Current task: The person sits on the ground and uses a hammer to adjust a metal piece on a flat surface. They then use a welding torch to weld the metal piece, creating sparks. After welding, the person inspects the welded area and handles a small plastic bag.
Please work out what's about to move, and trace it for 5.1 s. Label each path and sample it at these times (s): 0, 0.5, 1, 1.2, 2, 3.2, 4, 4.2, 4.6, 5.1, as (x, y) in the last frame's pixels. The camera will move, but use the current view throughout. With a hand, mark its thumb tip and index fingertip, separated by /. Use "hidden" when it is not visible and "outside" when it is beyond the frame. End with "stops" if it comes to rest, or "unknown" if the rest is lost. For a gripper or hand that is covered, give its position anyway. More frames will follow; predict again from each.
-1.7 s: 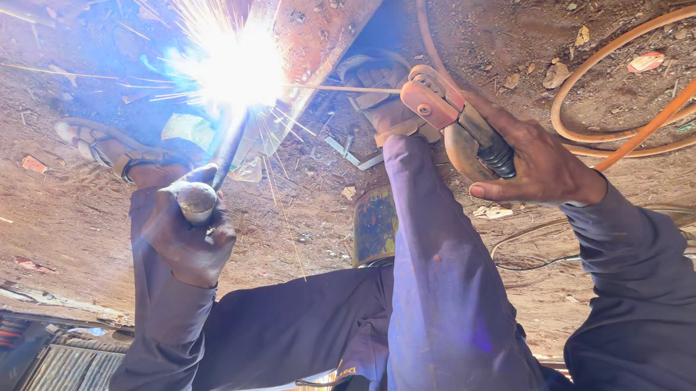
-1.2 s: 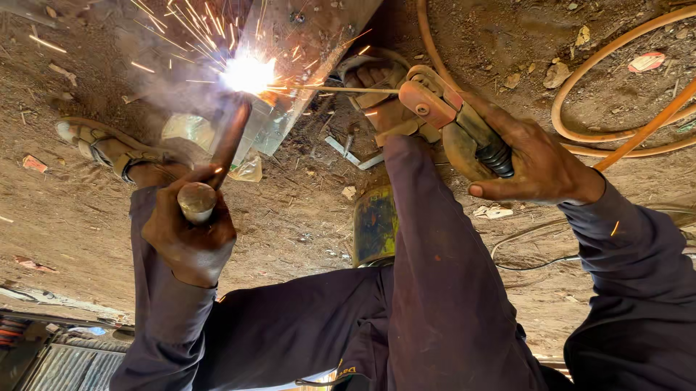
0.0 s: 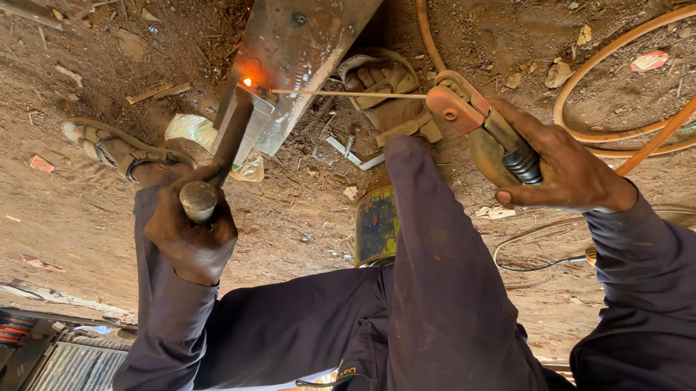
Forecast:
welding electrode holder with rod and orange cable: (486, 133) (485, 135) (479, 134) (478, 134) (476, 133) (479, 130) (480, 124) (507, 113) (638, 75) (608, 48)
right hand: (495, 201)/(491, 99) (495, 203)/(491, 101) (490, 200)/(483, 100) (490, 200)/(481, 100) (484, 200)/(479, 98) (490, 194)/(484, 97) (491, 194)/(489, 96) (498, 185)/(512, 79) (608, 120)/(651, 51) (575, 99)/(644, 86)

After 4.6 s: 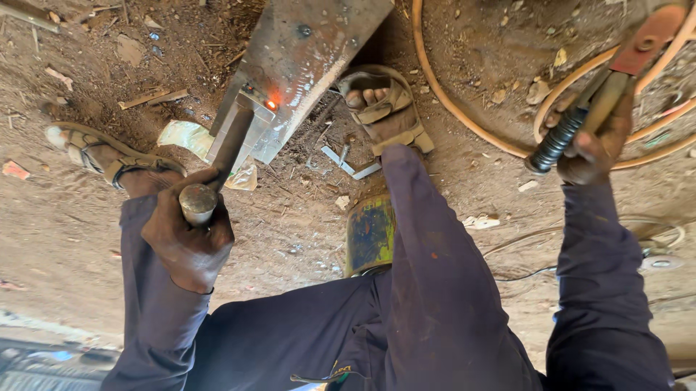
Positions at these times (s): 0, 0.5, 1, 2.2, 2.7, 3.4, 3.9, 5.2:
welding electrode holder with rod and orange cable: (604, 92) (577, 73) stops
steel hammer with metal handle: (222, 163) (225, 165) (235, 160) (295, 206) (295, 195) stops
small rectangular metal plate: (245, 130) (245, 130) (245, 130) (245, 130) (251, 133) (275, 126) (290, 116) (285, 103)
left hand: (211, 192)/(204, 181) (221, 193)/(205, 182) (235, 194)/(221, 182) (280, 230)/(281, 219) (280, 174)/(264, 176) (277, 129)/(279, 142) (308, 133)/(283, 96) (307, 127)/(267, 83)
right hand: (579, 132)/(613, 72) (549, 114)/(609, 102) (414, 118)/(425, 104) (398, 130)/(402, 124) (373, 104)/(372, 98) (371, 95)/(372, 97) (373, 96)/(374, 94) (381, 100)/(383, 98)

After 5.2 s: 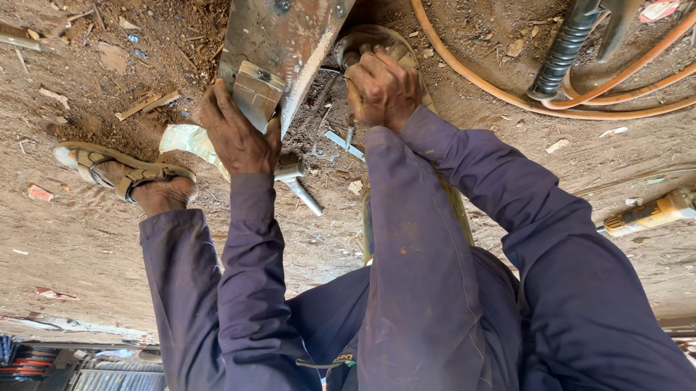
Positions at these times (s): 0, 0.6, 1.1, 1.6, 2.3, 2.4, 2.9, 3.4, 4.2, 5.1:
welding electrode holder with rod and orange cable: (580, 24) (580, 24) (578, 20) (541, 96) (467, 107) (461, 109) (454, 113) (452, 115) (454, 111) (446, 117)
small rectangular metal plate: (256, 95) (214, 128) stops
left hand: (278, 120)/(219, 79) (133, 218)/(98, 207) (153, 215)/(123, 206) (159, 224)/(129, 215) (160, 219)/(131, 209) (160, 219)/(131, 208) (160, 219)/(131, 209) (162, 218)/(133, 209) (163, 217)/(141, 207) (163, 217)/(138, 203)
right hand: (352, 79)/(353, 76) (594, 60)/(631, 55) (599, 30)/(584, 45) (570, 160)/(567, 81) (481, 174)/(492, 83) (475, 177)/(487, 85) (470, 182)/(483, 87) (467, 183)/(480, 87) (468, 179)/(482, 81) (462, 182)/(476, 84)

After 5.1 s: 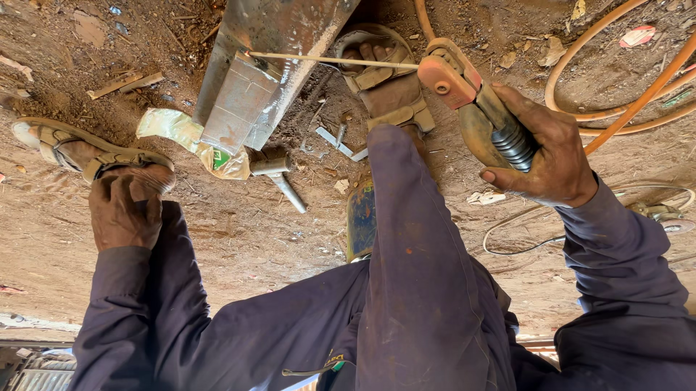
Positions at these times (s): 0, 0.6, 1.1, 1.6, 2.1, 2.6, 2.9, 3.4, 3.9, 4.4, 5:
welding electrode holder with rod and orange cable: (477, 109) (477, 111) (475, 112) (483, 105) (476, 108) (472, 109) (476, 112) (575, 61) outside stops
left hand: (155, 197)/(130, 180) (154, 196)/(133, 180) (152, 195)/(132, 181) (151, 195)/(132, 177) (155, 197)/(131, 174) (153, 195)/(129, 177) (153, 194)/(130, 177) (138, 199)/(111, 170) (113, 142)/(49, 103) (124, 78)/(99, 54) (86, 151)/(70, 119)
right hand: (479, 176)/(500, 84) (479, 178)/(496, 86) (479, 176)/(496, 86) (485, 172)/(500, 81) (480, 173)/(497, 83) (474, 171)/(491, 82) (480, 167)/(493, 81) (575, 65)/(550, 39) (527, 43)/(523, 35) outside (225, 181)/(207, 122)

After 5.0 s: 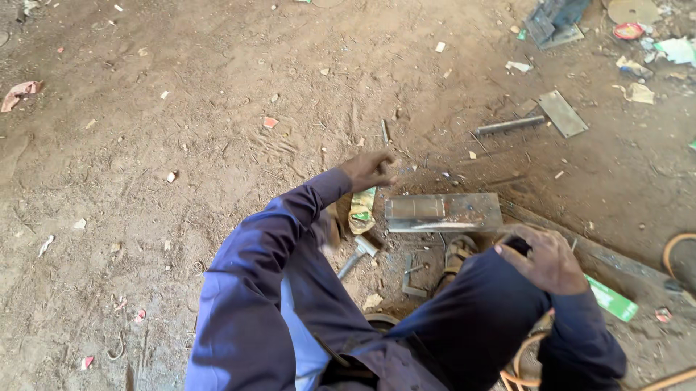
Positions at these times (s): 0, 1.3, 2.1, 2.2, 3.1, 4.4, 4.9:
left hand: (393, 179)/(393, 167) (469, 217)/(492, 202) (448, 286)/(483, 216) (445, 288)/(483, 221) (442, 285)/(478, 218) stops
right hand: (497, 248)/(506, 234) (454, 239)/(429, 205) (462, 291)/(425, 216) (459, 296)/(426, 218) (443, 284)/(421, 218) (433, 266)/(412, 215) (436, 272)/(412, 216)

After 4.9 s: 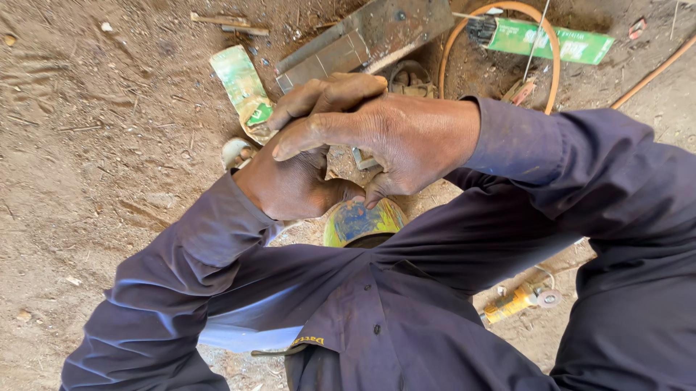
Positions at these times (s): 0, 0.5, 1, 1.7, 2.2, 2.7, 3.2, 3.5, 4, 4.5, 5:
left hand: (365, 201)/(382, 95) (365, 209)/(378, 102) (369, 212)/(383, 113) (366, 215)/(378, 109) (370, 217)/(382, 111) (373, 213)/(382, 119) (371, 214)/(385, 113) (371, 216)/(386, 116) (368, 212)/(381, 115) (368, 213)/(383, 110) (363, 209)/(380, 106)
right hand: (357, 199)/(281, 157) (369, 214)/(289, 162) (384, 244)/(291, 186) (376, 236)/(290, 177) (378, 241)/(289, 191) (382, 245)/(293, 191) (383, 249)/(293, 191) (383, 245)/(295, 187) (380, 244)/(292, 185) (377, 237)/(292, 178) (373, 227)/(287, 170)

